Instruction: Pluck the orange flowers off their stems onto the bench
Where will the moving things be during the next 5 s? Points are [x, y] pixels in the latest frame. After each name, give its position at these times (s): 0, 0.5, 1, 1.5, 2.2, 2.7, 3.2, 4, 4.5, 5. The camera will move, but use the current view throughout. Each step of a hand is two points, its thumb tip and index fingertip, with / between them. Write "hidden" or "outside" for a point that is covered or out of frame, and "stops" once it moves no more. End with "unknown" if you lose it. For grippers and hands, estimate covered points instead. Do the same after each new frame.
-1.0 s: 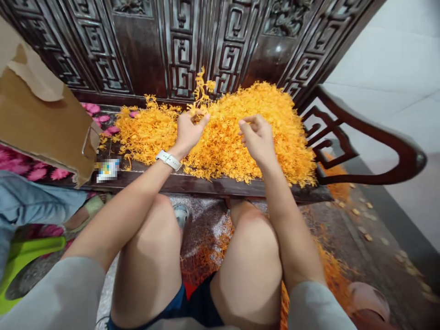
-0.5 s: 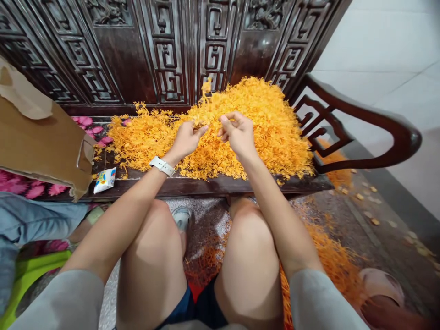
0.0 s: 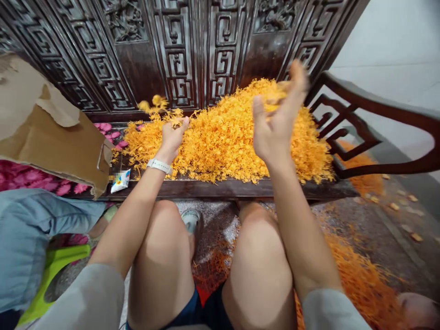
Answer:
orange flower stem: [164, 114] [207, 108] [176, 118] [197, 119] [223, 119] [205, 131] [204, 110] [214, 130] [201, 123] [214, 132]
left hand: [190, 118]/[188, 123] [226, 125]/[217, 133] [196, 119]/[195, 123] [221, 133]/[217, 125] unknown
right hand: [255, 106]/[258, 88] [220, 118]/[221, 132] [229, 126]/[233, 138] [225, 135]/[227, 132] [217, 133]/[221, 133] [212, 159]/[220, 170] [239, 121]/[232, 122] [215, 143]/[219, 150] [233, 123]/[225, 126] [219, 133]/[224, 125]

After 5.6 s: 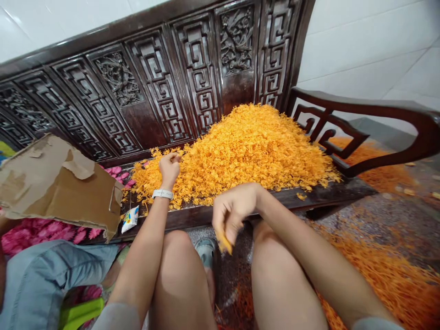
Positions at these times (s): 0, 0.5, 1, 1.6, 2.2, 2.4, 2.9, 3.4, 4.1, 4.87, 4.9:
orange flower stem: [176, 156] [191, 153] [208, 160] [200, 159] [189, 135] [191, 138] [210, 157] [203, 153] [212, 152] [178, 136] [181, 138]
left hand: [182, 157]/[185, 160] [194, 155]/[196, 157] [210, 162]/[208, 167] [203, 153]/[204, 155] [192, 135]/[195, 135] [191, 130]/[192, 138] [214, 155]/[208, 161] [212, 154]/[200, 161] [219, 143]/[206, 156] [180, 125]/[182, 138] [184, 126]/[185, 139]
right hand: [228, 230]/[224, 224] [210, 156]/[214, 146] [209, 167]/[211, 167] [197, 159]/[208, 168] [196, 216]/[212, 209] [184, 222]/[200, 219] [206, 168]/[221, 173] [199, 160]/[204, 161] [215, 144]/[223, 158] [241, 131]/[226, 142] [238, 133]/[224, 143]

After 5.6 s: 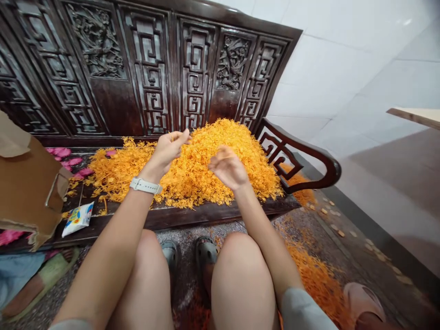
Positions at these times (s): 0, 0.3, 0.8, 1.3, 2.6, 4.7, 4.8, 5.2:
orange flower stem: [187, 139] [169, 142] [172, 134] [186, 126] [189, 124] [159, 130] [172, 136] [187, 136]
left hand: [193, 128]/[190, 141] [158, 112]/[171, 123] [168, 118]/[170, 122] [201, 141]/[190, 134] [214, 150]/[205, 157] [173, 125]/[175, 131] [180, 126]/[181, 132] [188, 138]/[185, 142]
right hand: [223, 149]/[216, 149] [205, 156]/[202, 151] [202, 155]/[201, 161] [224, 144]/[220, 150] [214, 149]/[213, 145] unknown

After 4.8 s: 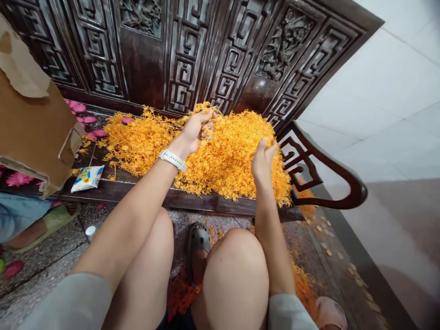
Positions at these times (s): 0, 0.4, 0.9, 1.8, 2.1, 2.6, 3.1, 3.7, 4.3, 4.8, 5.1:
orange flower stem: [203, 115] [218, 118] [207, 114] [191, 107] [214, 114] [206, 104] [187, 108] [230, 135] [226, 134] [206, 106] [215, 108]
left hand: [215, 105]/[214, 113] [217, 122]/[214, 125] [220, 118]/[224, 111] [210, 116]/[212, 114] [226, 151]/[227, 145] [221, 122]/[226, 123] [199, 119]/[202, 120] [233, 143]/[233, 143] [237, 137]/[226, 141] [199, 112]/[197, 118] [215, 115]/[207, 122]
right hand: [265, 129]/[252, 129] [221, 160]/[231, 177] [249, 131]/[243, 132] [251, 133]/[247, 133] [233, 136]/[236, 137] [225, 142]/[225, 149] [299, 157]/[278, 139] [236, 135]/[238, 140] [225, 137]/[231, 148] [263, 163]/[235, 170] [247, 130]/[239, 134]

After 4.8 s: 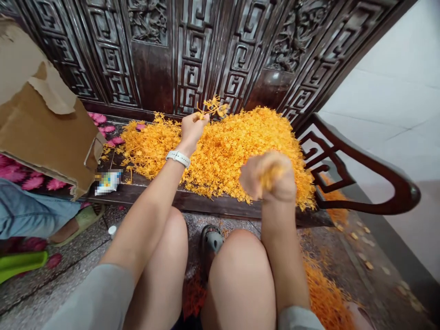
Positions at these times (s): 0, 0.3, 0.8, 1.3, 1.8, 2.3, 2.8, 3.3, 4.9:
orange flower stem: [212, 110] [221, 111] [219, 121] [212, 112] [219, 128] [218, 102] [233, 137] [236, 135] hidden
left hand: [205, 117]/[203, 123] [221, 118]/[213, 127] [220, 122]/[207, 131] [217, 114]/[202, 126] [225, 132]/[208, 136] [221, 120]/[226, 112] [234, 146]/[251, 136] [238, 133]/[240, 134] unknown
right hand: [270, 168]/[242, 175] [255, 132]/[247, 137] [230, 145]/[236, 154] [249, 137]/[254, 135] [222, 153]/[222, 161] [257, 130]/[247, 139] [240, 133]/[238, 147] [231, 142]/[235, 154] [229, 134]/[231, 138]

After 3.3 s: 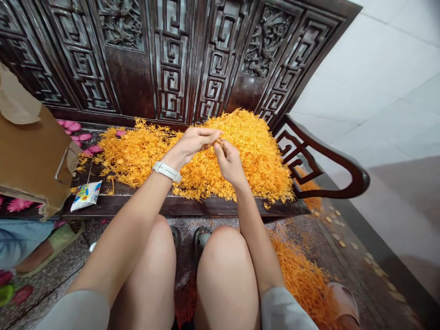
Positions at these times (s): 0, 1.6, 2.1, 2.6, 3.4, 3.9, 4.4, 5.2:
orange flower stem: hidden hidden hidden [193, 118] [222, 112] [280, 85] [235, 77] [183, 102]
right hand: [213, 143]/[218, 155] [212, 136]/[214, 139] [148, 156]/[149, 159] [197, 115]/[197, 121] [233, 100]/[233, 108] [314, 70]/[313, 71] [261, 72]/[257, 96] [195, 148]/[195, 139]

